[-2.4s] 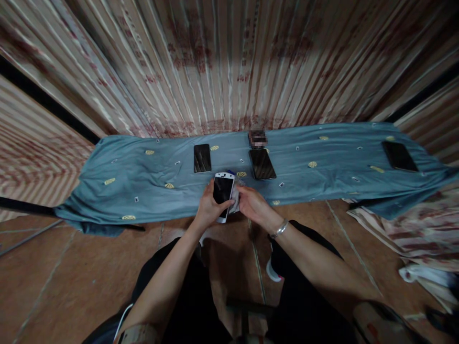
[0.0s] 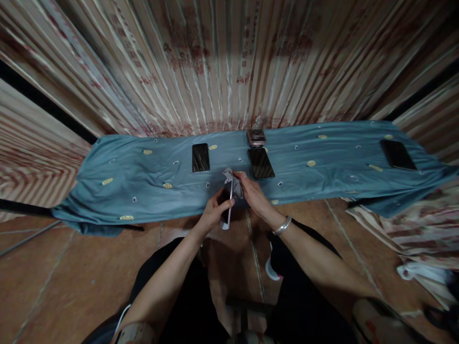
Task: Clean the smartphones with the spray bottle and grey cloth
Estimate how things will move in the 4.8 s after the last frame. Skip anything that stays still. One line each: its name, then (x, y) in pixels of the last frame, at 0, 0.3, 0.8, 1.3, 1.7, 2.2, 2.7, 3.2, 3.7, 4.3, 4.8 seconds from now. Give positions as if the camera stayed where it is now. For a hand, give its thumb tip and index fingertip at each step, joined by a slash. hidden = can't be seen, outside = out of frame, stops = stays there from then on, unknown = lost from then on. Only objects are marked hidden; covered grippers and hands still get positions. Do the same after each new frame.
white smartphone: (227, 204) (230, 202) (230, 198) (228, 197) (231, 199) (212, 184) (212, 181) (207, 183) (208, 187) (222, 193) (236, 200)
grey cloth: (233, 182) (230, 177) (228, 177) (224, 180) (227, 178) (220, 187) (223, 191) (216, 190) (220, 196) (225, 189) (233, 179)
left hand: (235, 200)/(235, 190) (235, 196)/(235, 187) (234, 195)/(229, 182) (232, 194)/(229, 180) (235, 196)/(230, 181) (215, 180)/(215, 180) (220, 183)/(212, 179) (205, 176)/(212, 182) (202, 176)/(212, 180) (218, 184)/(224, 185) (237, 194)/(241, 192)
right hand: (239, 172)/(227, 173) (231, 180)/(225, 173) (231, 181)/(223, 176) (234, 180)/(220, 177) (232, 179)/(220, 176) (226, 185)/(212, 188) (220, 193)/(215, 186) (220, 197)/(209, 188) (224, 203)/(212, 195) (229, 199)/(217, 189) (235, 188)/(223, 179)

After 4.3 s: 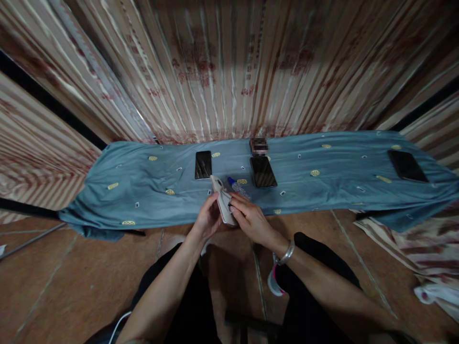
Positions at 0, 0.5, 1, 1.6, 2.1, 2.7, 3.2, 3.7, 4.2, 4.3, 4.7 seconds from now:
white smartphone: (223, 202) (237, 209) (233, 206) (217, 196) (230, 192) (263, 177) (266, 172) stops
grey cloth: (226, 197) (235, 188) (233, 192) (230, 202) (241, 214) (272, 203) (275, 196) (276, 200) (276, 201) (276, 201) (266, 188)
left hand: (220, 192)/(225, 193) (238, 203)/(242, 201) (232, 199)/(237, 199) (217, 189)/(218, 193) (226, 184)/(227, 186) (259, 185)/(253, 178) (267, 190)/(260, 180) (271, 190)/(263, 179) (273, 190)/(264, 178) (274, 190)/(265, 179) (268, 185)/(255, 174)
right hand: (230, 208)/(218, 197) (236, 196)/(224, 187) (234, 199)/(225, 198) (233, 217)/(223, 212) (239, 211)/(237, 214) (270, 190)/(267, 193) (269, 182)/(270, 186) (268, 182)/(270, 189) (268, 183)/(270, 190) (268, 184)/(270, 189) (273, 178)/(268, 182)

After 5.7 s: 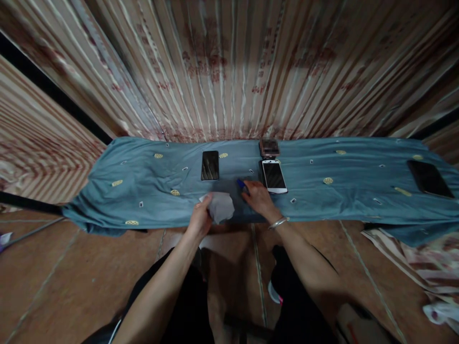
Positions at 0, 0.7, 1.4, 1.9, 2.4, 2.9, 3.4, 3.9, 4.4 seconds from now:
grey cloth: (220, 206) (211, 197) (216, 201) (215, 202) (219, 201) (236, 198) (244, 193) (244, 191) (236, 189)
clear spray bottle with blue cap: (244, 188) (227, 202) (231, 206) (229, 208) (242, 192) hidden hidden hidden hidden
left hand: (215, 192)/(215, 198) (210, 191)/(213, 194) (223, 208)/(224, 200) (223, 209)/(223, 202) (221, 202)/(221, 194) (228, 190)/(235, 189) (228, 179)/(234, 185) (220, 178)/(205, 164) (215, 172)/(202, 160)
right hand: (242, 194)/(240, 184) (224, 209)/(222, 193) (229, 210)/(222, 194) (227, 211)/(220, 197) (240, 194)/(243, 176) (243, 188)/(234, 188) (253, 184)/(247, 180) (254, 183)/(247, 179) (245, 179)/(239, 176)

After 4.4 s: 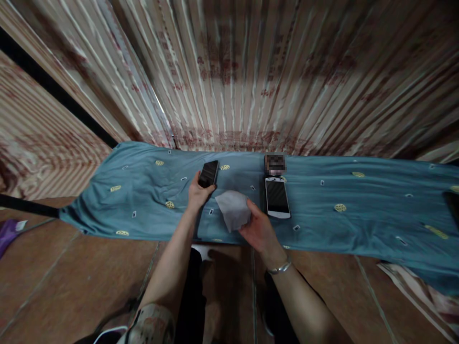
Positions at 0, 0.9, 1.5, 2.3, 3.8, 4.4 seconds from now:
grey cloth: (233, 209) (247, 192) (233, 195) (218, 212) (239, 203) (233, 212)
lavender smartphone with black screen: (209, 174) (224, 207) (226, 221) (225, 212) stops
left hand: (214, 186)/(202, 171) (213, 213)/(223, 199) (219, 224)/(230, 208) (216, 223)/(217, 219) (220, 229)/(226, 206) (227, 227)/(227, 205)
right hand: (244, 200)/(237, 195) (250, 195)/(249, 186) (232, 207)/(233, 185) (220, 230)/(211, 209) (238, 207)/(236, 194) (225, 215)/(224, 205)

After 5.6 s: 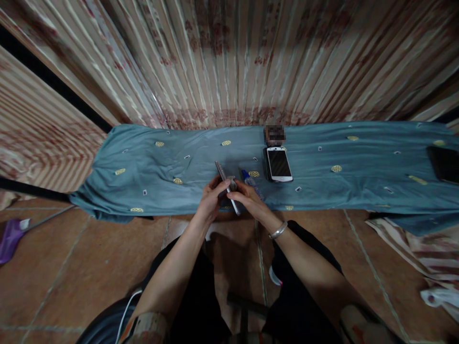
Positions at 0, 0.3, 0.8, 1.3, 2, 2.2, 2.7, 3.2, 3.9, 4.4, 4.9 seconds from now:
grey cloth: (230, 187) (229, 189) (232, 207) (229, 209) (230, 201) (233, 198) (230, 191) (226, 193) (239, 182) (241, 181) (230, 193)
lavender smartphone with black screen: (227, 187) (224, 187) (214, 183) (215, 183) (217, 183) (223, 185) (228, 193) (224, 192) (240, 203) (238, 202) (230, 197)
left hand: (231, 181)/(229, 178) (228, 180)/(219, 171) (219, 176)/(205, 165) (225, 179)/(203, 161) (224, 179)/(207, 165) (230, 182)/(213, 166) (225, 178)/(224, 169) (216, 174)/(232, 177) (235, 183)/(244, 185) (233, 182)/(243, 183) (224, 179)/(233, 181)
right hand: (227, 193)/(222, 186) (226, 193)/(219, 185) (229, 196)/(226, 206) (231, 212)/(224, 211) (234, 202)/(226, 204) (235, 198)/(227, 194) (233, 192)/(224, 185) (232, 197)/(221, 188) (244, 184)/(233, 172) (247, 182)/(236, 173) (237, 195)/(224, 186)

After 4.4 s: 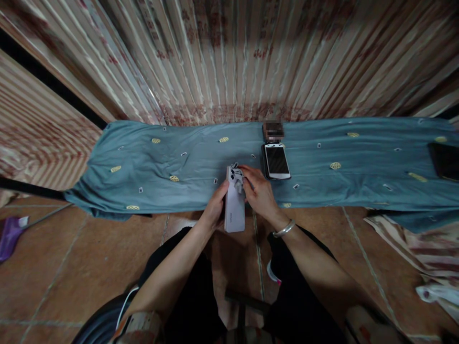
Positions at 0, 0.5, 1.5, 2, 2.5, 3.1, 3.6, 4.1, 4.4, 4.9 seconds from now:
grey cloth: (238, 179) (226, 190) (235, 178) (236, 178) (227, 190) (226, 210) (215, 213) (213, 208) (217, 200) (220, 192)
lavender smartphone with black screen: (235, 200) (227, 195) (236, 199) (229, 196) (222, 191) (218, 186) (221, 185) (224, 187) (225, 188) (228, 191)
left hand: (230, 180)/(239, 180) (221, 176)/(229, 179) (228, 180)/(238, 176) (223, 178)/(234, 177) (214, 174)/(227, 176) (208, 171)/(225, 172) (209, 170)/(223, 169) unknown
right hand: (244, 179)/(233, 170) (233, 193)/(221, 184) (242, 184)/(232, 169) (244, 182)/(234, 170) (235, 197)/(223, 185) (233, 214)/(221, 203) (225, 218)/(209, 206) (221, 213)/(207, 197) (226, 203)/(212, 187) (228, 197)/(215, 181)

